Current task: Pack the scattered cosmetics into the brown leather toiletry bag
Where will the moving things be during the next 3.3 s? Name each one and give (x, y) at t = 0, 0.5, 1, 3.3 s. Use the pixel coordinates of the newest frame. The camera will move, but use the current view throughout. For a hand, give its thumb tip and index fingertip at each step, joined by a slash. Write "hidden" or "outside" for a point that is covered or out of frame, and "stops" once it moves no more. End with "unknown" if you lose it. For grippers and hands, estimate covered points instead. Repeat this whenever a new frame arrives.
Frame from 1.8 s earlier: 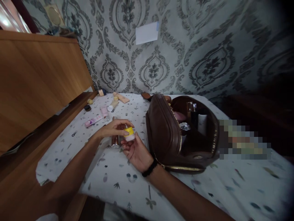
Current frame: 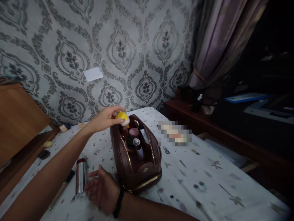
white jar with yellow lid: (123, 118) (129, 120) (131, 122) (130, 123)
left hand: (125, 120)/(125, 113) (129, 122)/(130, 115) (131, 125)/(130, 113) (82, 166)/(94, 164)

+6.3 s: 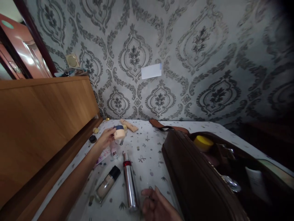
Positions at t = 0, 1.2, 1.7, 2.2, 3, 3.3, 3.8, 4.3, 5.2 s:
peach jar with navy lid: (119, 132) (147, 174) (147, 174) (147, 175) (147, 174) (152, 149) (208, 148) (224, 154) (225, 158)
left hand: (117, 128)/(117, 128) (144, 164)/(148, 159) (145, 165)/(147, 161) (144, 165)/(147, 159) (150, 177)/(148, 158) (165, 153)/(159, 135) (245, 156)/(219, 131) (268, 161)/(234, 140) (252, 165)/(233, 145)
right hand: (151, 186)/(142, 192) (155, 173)/(146, 179) (154, 173)/(145, 179) (154, 173)/(144, 180) (163, 172)/(144, 178) (160, 171)/(145, 179) (160, 172)/(145, 181) (159, 171)/(147, 182) (160, 171)/(147, 184)

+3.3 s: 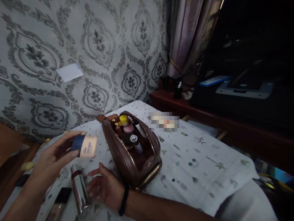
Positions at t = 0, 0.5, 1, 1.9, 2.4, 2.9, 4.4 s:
peach jar with navy lid: (85, 147) (114, 124) (119, 124) (123, 126) (123, 128) (126, 130) (127, 131)
left hand: (80, 147)/(80, 133) (112, 123)/(110, 112) (120, 121)/(118, 114) (125, 124)/(124, 116) (125, 130)/(127, 120) (129, 135)/(132, 124) (123, 136)/(131, 125)

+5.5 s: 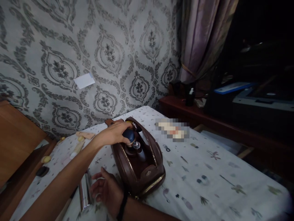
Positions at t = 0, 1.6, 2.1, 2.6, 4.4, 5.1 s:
small cream jar with gold lid: (45, 160) (45, 160) hidden hidden (63, 151) (67, 175)
left hand: (129, 141)/(134, 130) (80, 155)/(82, 153) (48, 159)/(47, 153) (50, 157)/(49, 152) (62, 147)/(66, 147) (64, 169)/(71, 169)
right hand: (101, 163)/(93, 178) (94, 170)/(91, 178) (93, 170)/(91, 178) (91, 170)/(91, 178) (102, 165)/(93, 179) (76, 183)/(81, 185)

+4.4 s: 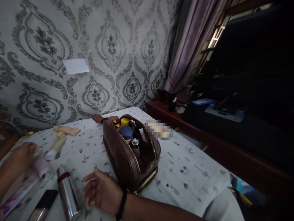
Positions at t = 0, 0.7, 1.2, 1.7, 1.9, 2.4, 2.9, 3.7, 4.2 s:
small cream jar with gold lid: (36, 149) (35, 188) (36, 205) (40, 199) (39, 199) (43, 196) (44, 195) (84, 147) (132, 113)
left hand: (35, 143)/(39, 143) (45, 172)/(53, 171) (55, 183)/(63, 185) (59, 188)/(67, 176) (59, 189)/(67, 177) (61, 189)/(66, 176) (59, 189)/(67, 173) (79, 150)/(79, 140) (122, 117)/(121, 112)
right hand: (95, 163)/(84, 181) (66, 188)/(70, 189) (59, 196)/(66, 182) (61, 194)/(69, 178) (61, 194)/(69, 177) (63, 193)/(70, 176) (64, 191)/(71, 176) (87, 198)/(84, 189) (88, 206)/(81, 196)

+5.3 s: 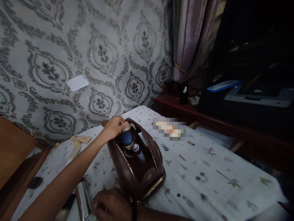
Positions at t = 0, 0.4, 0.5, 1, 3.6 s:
small cream jar with gold lid: (126, 126) (127, 126) (129, 127) hidden (131, 130)
left hand: (128, 124)/(125, 124) (128, 126)/(127, 126) (129, 128)/(128, 127) (130, 131)/(128, 128) (113, 136)/(112, 140)
right hand: (92, 215)/(88, 208) (93, 217)/(88, 210) (92, 217)/(88, 211) (91, 218)/(88, 212) (89, 220)/(89, 215)

